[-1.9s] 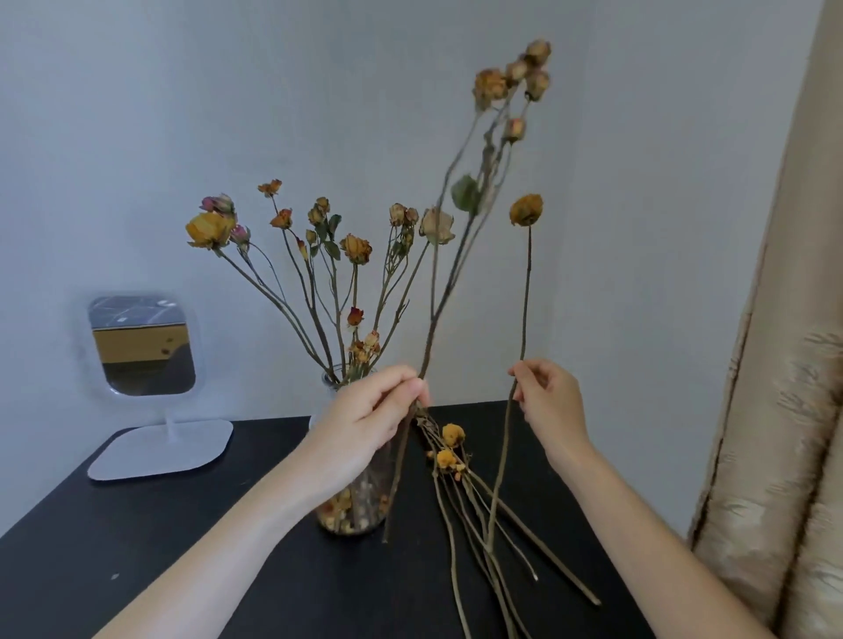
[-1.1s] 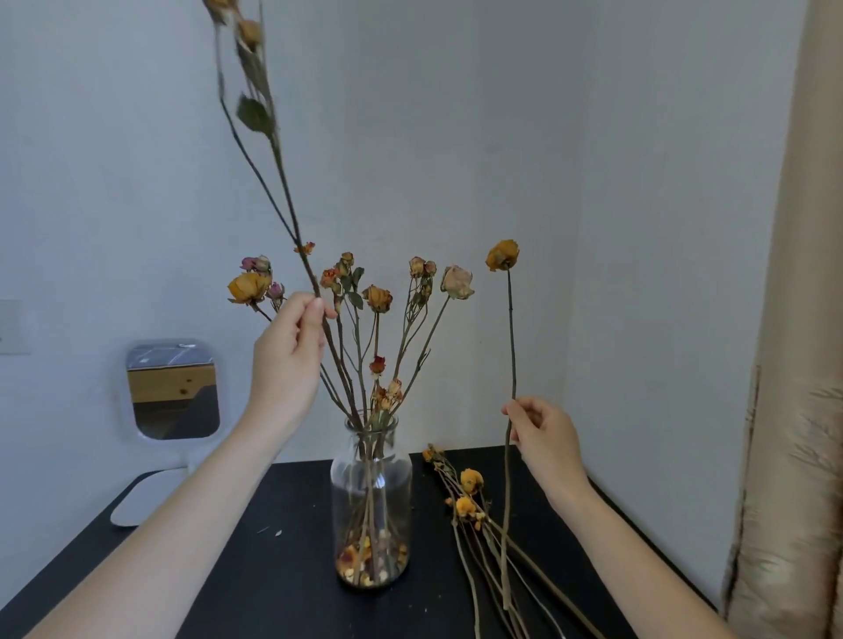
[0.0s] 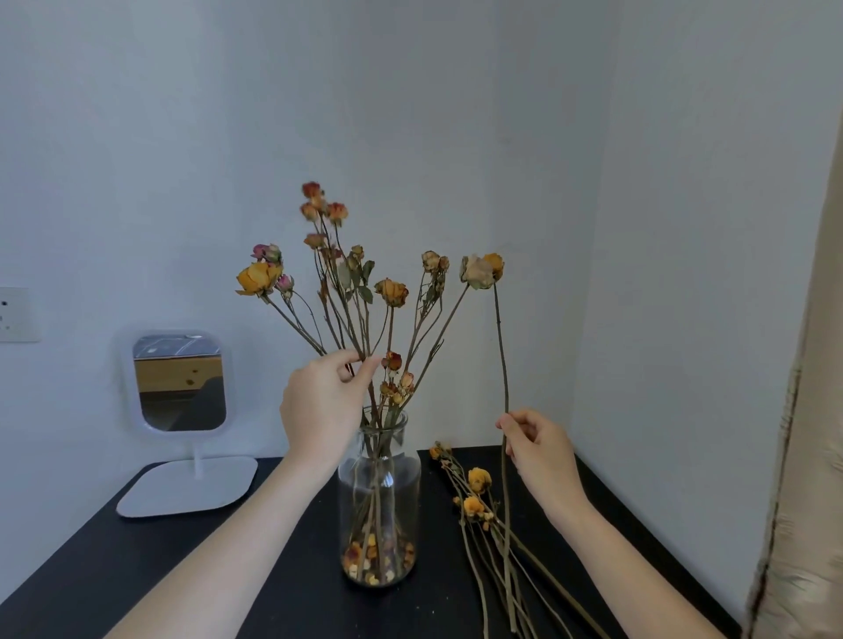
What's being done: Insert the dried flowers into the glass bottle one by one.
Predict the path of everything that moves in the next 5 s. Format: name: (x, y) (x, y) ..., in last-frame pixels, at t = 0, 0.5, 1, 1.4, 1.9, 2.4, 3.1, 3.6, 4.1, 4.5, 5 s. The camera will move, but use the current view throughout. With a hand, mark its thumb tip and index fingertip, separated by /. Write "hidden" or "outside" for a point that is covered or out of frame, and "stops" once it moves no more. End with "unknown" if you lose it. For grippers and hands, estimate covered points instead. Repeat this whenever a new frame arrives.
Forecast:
long-stemmed dried yellow rose: (506, 432) (509, 401) (569, 256) (545, 239) (487, 263) (435, 353) (428, 359) (420, 365) (411, 373) (405, 376) (405, 376)
left hand: (374, 349)/(367, 351) (379, 429)/(354, 428) (406, 443)/(379, 420) (404, 440)/(372, 421) (404, 440)/(367, 415) (402, 441)/(367, 415) (401, 441)/(366, 415) (402, 442)/(369, 416) (390, 448)/(370, 419) (362, 474)/(330, 456) (470, 540)/(462, 542)
right hand: (500, 417)/(491, 418) (504, 401)/(492, 406) (522, 313)/(502, 320) (483, 309)/(465, 316) (446, 329)/(431, 333) (407, 385)/(406, 388) (401, 359)/(408, 363) (419, 355)/(412, 355) (412, 368)/(407, 368) (443, 387)/(439, 381) (533, 525)/(530, 522)

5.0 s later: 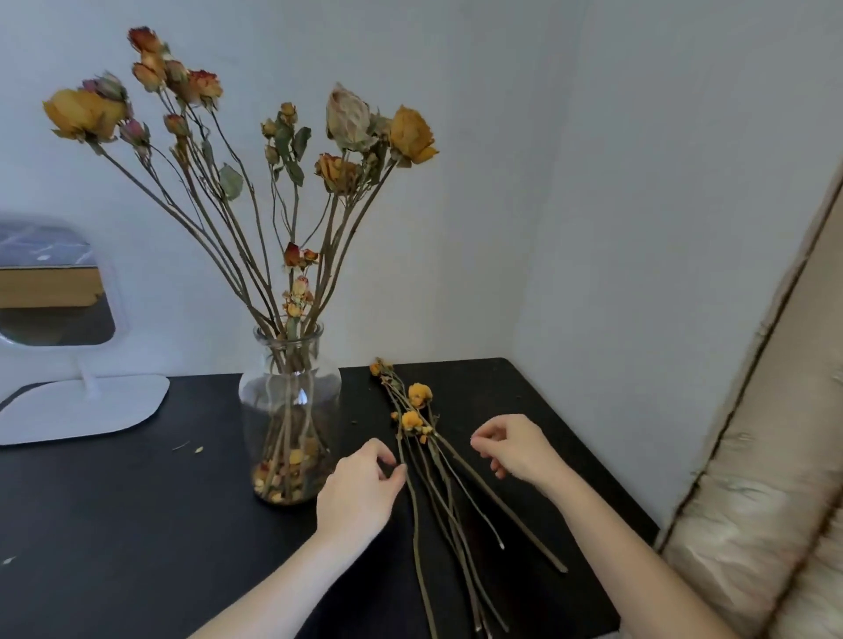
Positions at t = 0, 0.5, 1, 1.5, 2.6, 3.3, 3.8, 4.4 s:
long-stemmed dried orange rosebud: (412, 498) (409, 489) (399, 479) (364, 420) outside (205, 128) (171, 141) (182, 119)
thick dried branch with small buds: (468, 468) (472, 468) (478, 427) (496, 356) (448, 308) (443, 318) (435, 320) (416, 322)
left hand: (405, 456)/(396, 459) (408, 456)/(401, 479) (401, 440)/(396, 472) (363, 424)/(365, 438) (11, 89)/(42, 110) (240, 210)/(243, 220) (219, 203)/(233, 221) (215, 200)/(225, 213)
right hand: (471, 439)/(468, 436) (457, 459)/(461, 462) (469, 417)/(467, 425) (488, 360)/(485, 357) (423, 340)/(421, 335) (419, 349)/(415, 345) (412, 352)/(409, 346) (395, 358)/(393, 354)

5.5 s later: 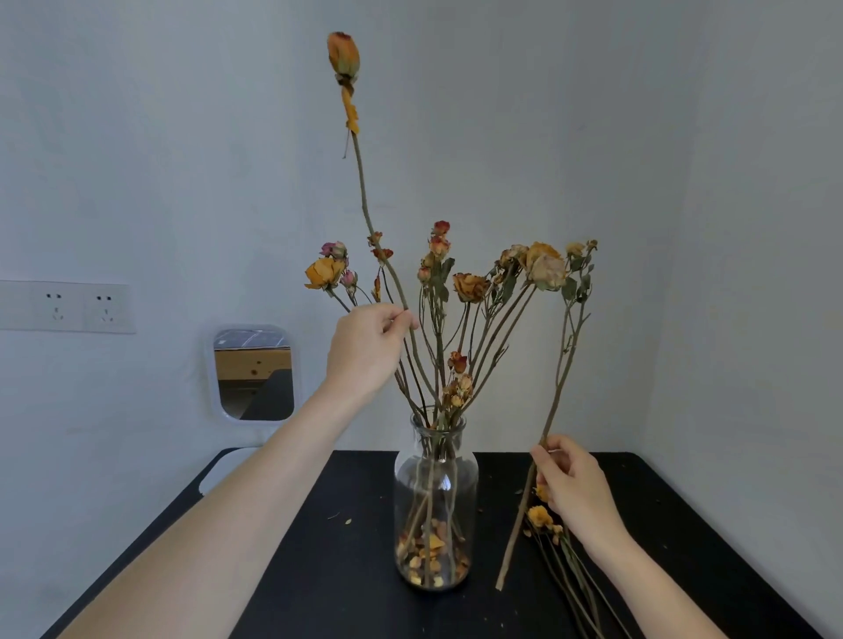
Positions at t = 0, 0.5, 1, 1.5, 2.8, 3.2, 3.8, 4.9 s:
clear glass bottle: (435, 505) (435, 505) (435, 505) (442, 507) (444, 520) (444, 518) (443, 515) (453, 516)
long-stemmed dried orange rosebud: (379, 250) (421, 360) (477, 374) stops
thick dried branch with small buds: (551, 415) (555, 417) (581, 377) (653, 242) (499, 278) (486, 335) (470, 378) hidden
short thin stem with yellow petals: (590, 578) (590, 578) (590, 578) (590, 578) hidden hidden hidden (607, 604)
left hand: (404, 303)/(417, 322) (418, 347)/(419, 353) (419, 416)/(401, 408) (468, 454)/(448, 424) (468, 464)/(450, 436) (470, 466)/(457, 435) (467, 462)/(451, 436) (466, 466)/(441, 441)
right hand: (528, 449)/(529, 445) (533, 451)/(530, 448) (544, 427)/(533, 431) (551, 342)/(533, 346) (465, 365)/(470, 377) (449, 411)/(453, 412) (463, 400)/(459, 389) (587, 576)/(595, 574)

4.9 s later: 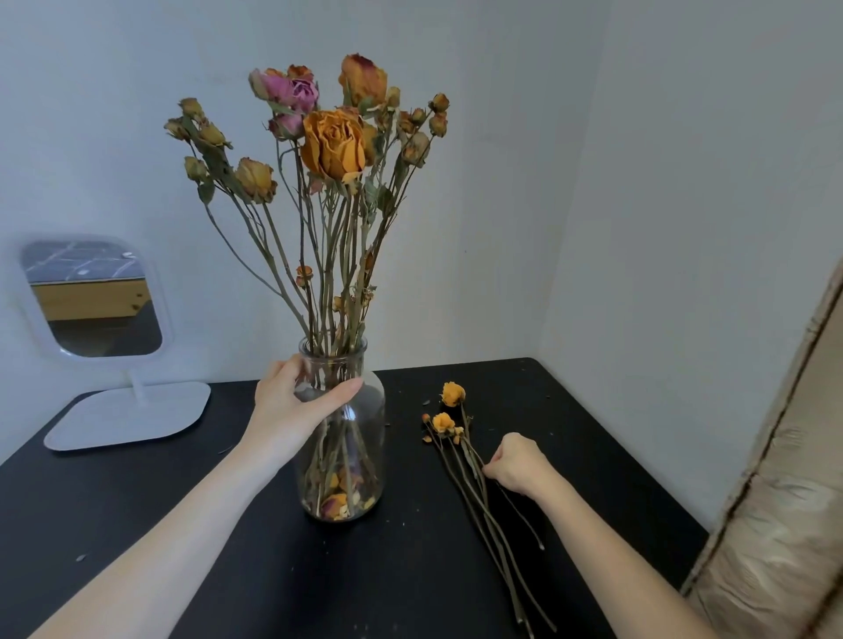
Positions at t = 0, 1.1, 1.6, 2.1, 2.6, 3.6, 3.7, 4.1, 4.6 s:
clear glass bottle: (340, 435) (353, 446) stops
short thin stem with yellow petals: (501, 487) (452, 286) (441, 296) (375, 330) (372, 331) (353, 366) stops
left hand: (358, 382)/(335, 360) (384, 364)/(321, 368) (380, 370)/(319, 350) (378, 372)/(330, 358) (380, 371)/(327, 352) (380, 368)/(321, 360) (377, 366)/(317, 359) (367, 382)/(332, 345) (375, 383)/(335, 342)
right hand: (484, 468)/(491, 466) (437, 302)/(438, 304) (423, 308)/(422, 309) (362, 333)/(358, 333) (373, 314)/(369, 315) (437, 400)/(438, 389) (453, 434)/(458, 417) (470, 475)/(478, 473) (470, 482)/(475, 481)

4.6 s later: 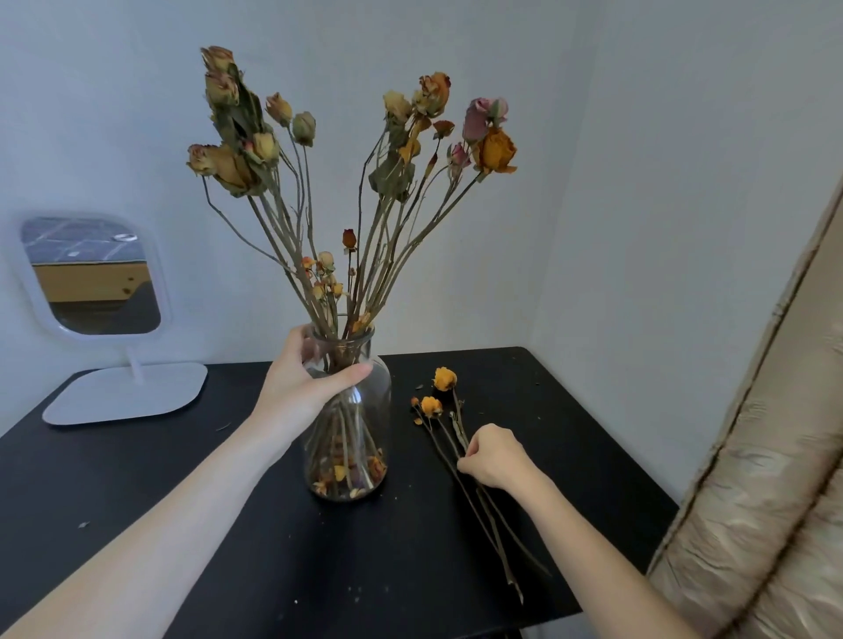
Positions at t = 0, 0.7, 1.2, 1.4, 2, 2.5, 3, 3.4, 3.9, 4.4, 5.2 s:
small dried yellow rose: (479, 484) (494, 327) (482, 149) (421, 186) (360, 286) (358, 317) (352, 348) (357, 343) stops
thick-stemmed dried yellow rose: (469, 461) (469, 461) (469, 461) (469, 461) (469, 461) (469, 461) (469, 461) (469, 461) (467, 464) (479, 461) (550, 200)
left hand: (371, 362)/(332, 322) (384, 353)/(339, 327) (383, 347)/(330, 327) (384, 347)/(332, 325) (381, 347)/(338, 327) (383, 347)/(337, 326) (378, 347)/(336, 322) (379, 350)/(328, 324) (383, 349)/(330, 328) (378, 351)/(328, 330) (375, 344)/(323, 331)
right hand: (459, 461)/(465, 460) (491, 330)/(483, 328) (459, 207)/(449, 210) (416, 216)/(408, 219) (362, 279)/(358, 280) (362, 275)/(363, 282) (357, 305)/(363, 311) (400, 326)/(407, 329) (467, 446)/(484, 450) (468, 446)/(472, 452) (484, 254)/(478, 258)

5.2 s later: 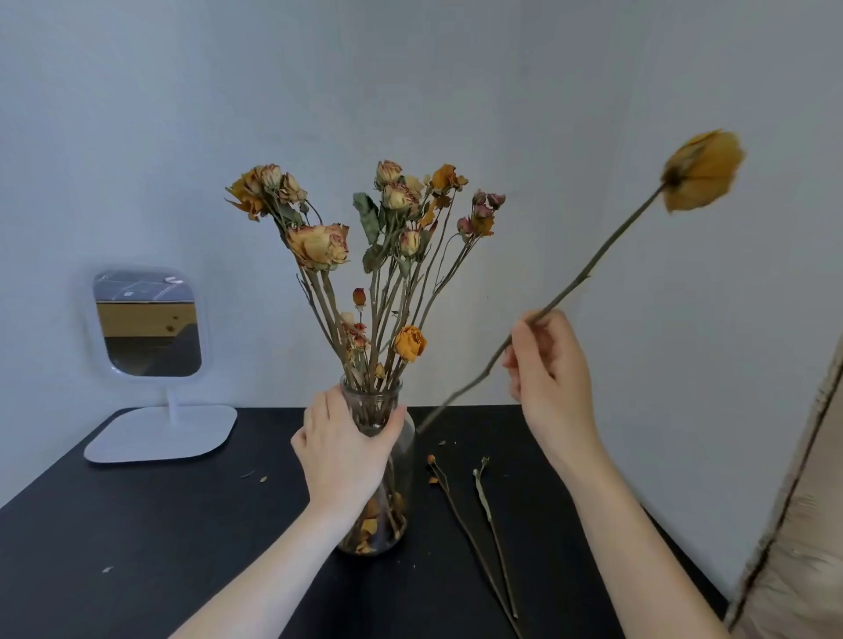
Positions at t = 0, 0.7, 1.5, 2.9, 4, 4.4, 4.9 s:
clear glass bottle: (381, 474) (378, 474) (378, 474) (379, 473) (370, 476) (360, 482) (357, 483)
thick-stemmed dried yellow rose: (577, 281) (472, 252) (415, 280) (389, 353) (354, 378) stops
short bare dried stem: (493, 531) (493, 531) (493, 531) (493, 531) (495, 538) (496, 523) (515, 403)
left hand: (402, 402)/(352, 386) (406, 405)/(362, 383) (405, 406)/(366, 390) (406, 405)/(364, 390) (396, 417)/(373, 383) (381, 427)/(360, 389) (394, 413)/(337, 379)
right hand: (512, 322)/(506, 327) (424, 310)/(420, 314) (391, 328)/(396, 326) (394, 310)/(396, 320) (486, 534)/(495, 537) (490, 520)/(498, 526) (489, 424)/(491, 425)

